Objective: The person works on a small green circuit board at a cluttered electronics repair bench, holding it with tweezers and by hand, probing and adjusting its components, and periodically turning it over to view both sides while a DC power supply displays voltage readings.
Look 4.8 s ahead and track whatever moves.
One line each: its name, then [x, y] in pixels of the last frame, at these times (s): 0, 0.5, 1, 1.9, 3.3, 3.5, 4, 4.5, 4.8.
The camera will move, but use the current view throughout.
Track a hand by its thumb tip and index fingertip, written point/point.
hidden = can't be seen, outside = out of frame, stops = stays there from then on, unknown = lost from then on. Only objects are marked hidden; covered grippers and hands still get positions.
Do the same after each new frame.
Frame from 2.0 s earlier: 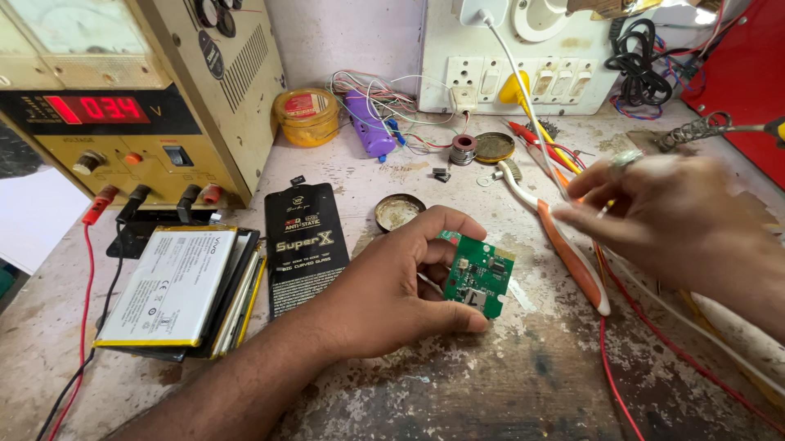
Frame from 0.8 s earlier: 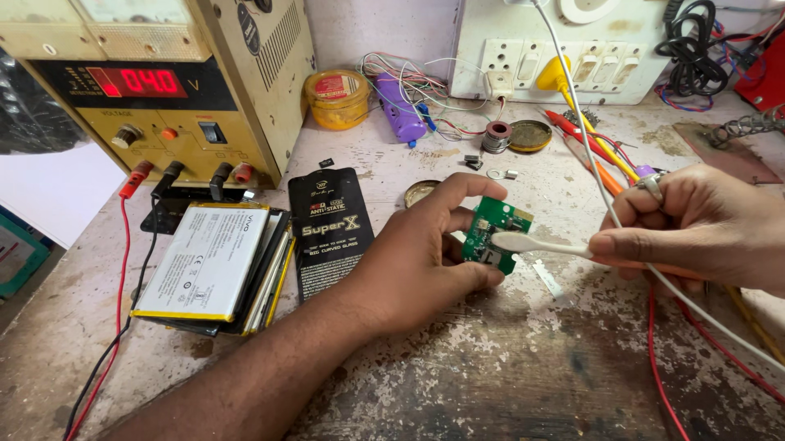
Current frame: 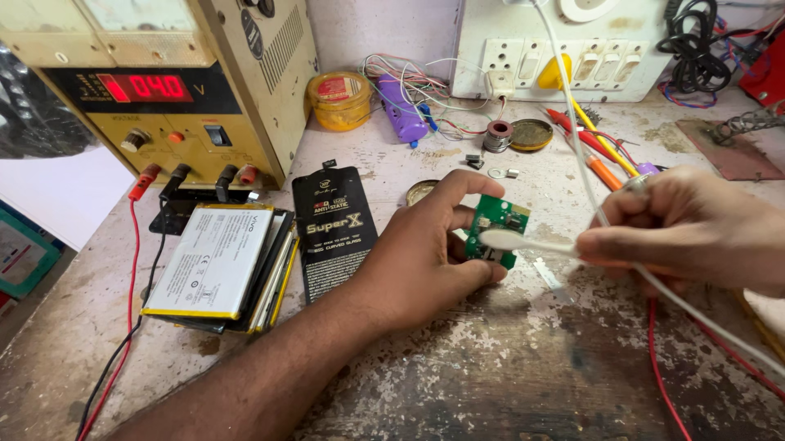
green circuit board with metal card slot: [497, 232] [497, 234] [499, 242] [503, 276] [551, 288] [553, 290] [552, 296] stops
white and orange toothbrush: [586, 252] [624, 211] [577, 207] stops
thin silver razor blade: [549, 278] [549, 278] [549, 278] [563, 259] [606, 292] [606, 294] [609, 298] stops
left hand: [497, 277]/[494, 195] [500, 279]/[498, 198] [480, 271]/[489, 208] [506, 322]/[498, 244] [551, 341]/[532, 246] [558, 347]/[532, 248] [560, 351]/[535, 255] [557, 353]/[539, 257] [558, 356]/[541, 258]
right hand: [587, 243]/[615, 256] [617, 202]/[623, 213] [608, 206]/[628, 154] [580, 282]/[573, 245] [590, 261]/[586, 275] [591, 263]/[585, 277] [588, 266]/[586, 280] stops

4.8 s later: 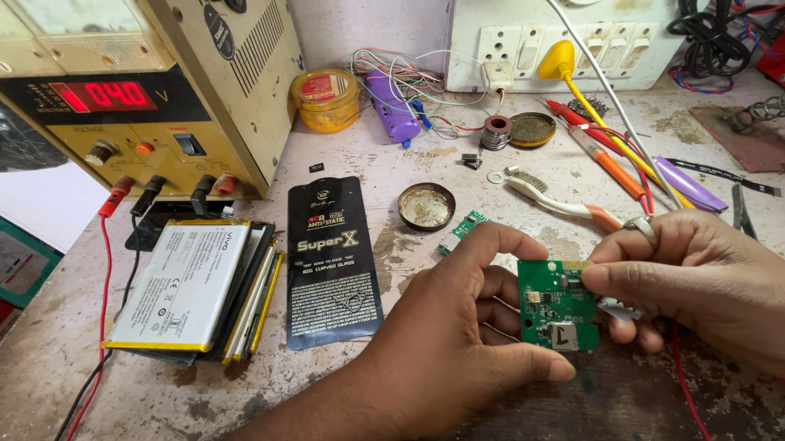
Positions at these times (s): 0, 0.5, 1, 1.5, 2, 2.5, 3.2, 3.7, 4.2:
green circuit board with metal card slot: [558, 305] [560, 305] [539, 288] [538, 295] [543, 307] [543, 316] stops
thin silver razor blade: [618, 309] [617, 309] [597, 216] [558, 290] [557, 302] [569, 309] hidden hidden hidden
left hand: [567, 376]/[545, 266] [569, 376]/[540, 266] [544, 344]/[533, 242] [537, 345]/[540, 249] [534, 354]/[549, 255] [532, 354]/[540, 257] [526, 344]/[558, 277] [525, 346]/[557, 275] [528, 346]/[563, 278]
right hand: [597, 271]/[595, 286] [596, 271]/[595, 285] [614, 238]/[610, 219] [592, 312]/[589, 282] [595, 319]/[584, 294] [593, 308]/[580, 291] [580, 327]/[567, 313] [581, 328]/[564, 311] [581, 324]/[565, 304]

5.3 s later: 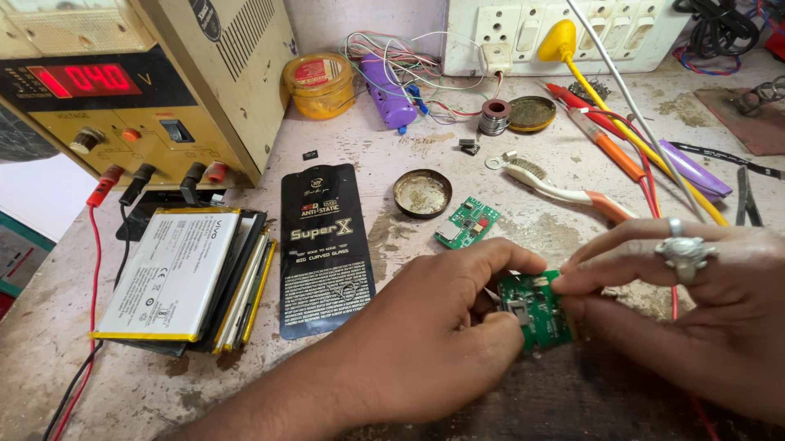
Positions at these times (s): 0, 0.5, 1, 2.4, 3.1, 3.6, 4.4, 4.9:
left hand: [507, 332]/[534, 286] [547, 359]/[529, 280] [536, 363]/[530, 282] [538, 361]/[529, 285] [537, 359]/[529, 284] stops
right hand: [580, 299]/[562, 286] [568, 314]/[563, 302] [571, 318]/[559, 304] [569, 315]/[563, 301] stops

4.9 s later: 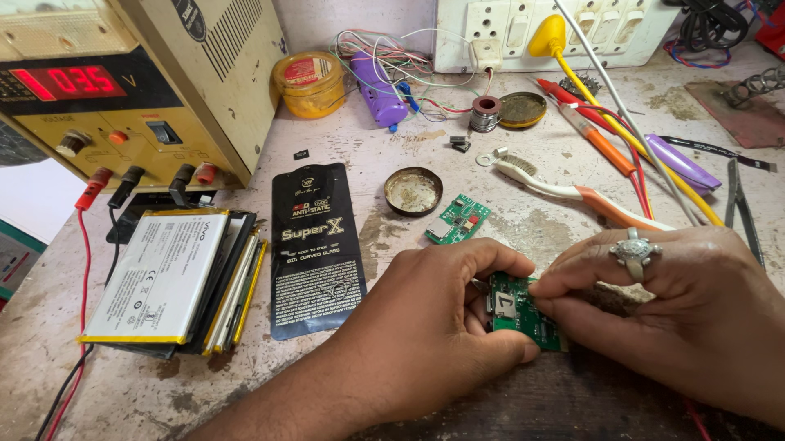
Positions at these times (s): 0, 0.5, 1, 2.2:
left hand: [523, 354]/[518, 279] [526, 355]/[520, 280] [526, 355]/[520, 280] [508, 321]/[532, 267]
right hand: [559, 308]/[550, 293] [557, 308]/[551, 292] [559, 306]/[553, 292] [628, 197]/[602, 179]

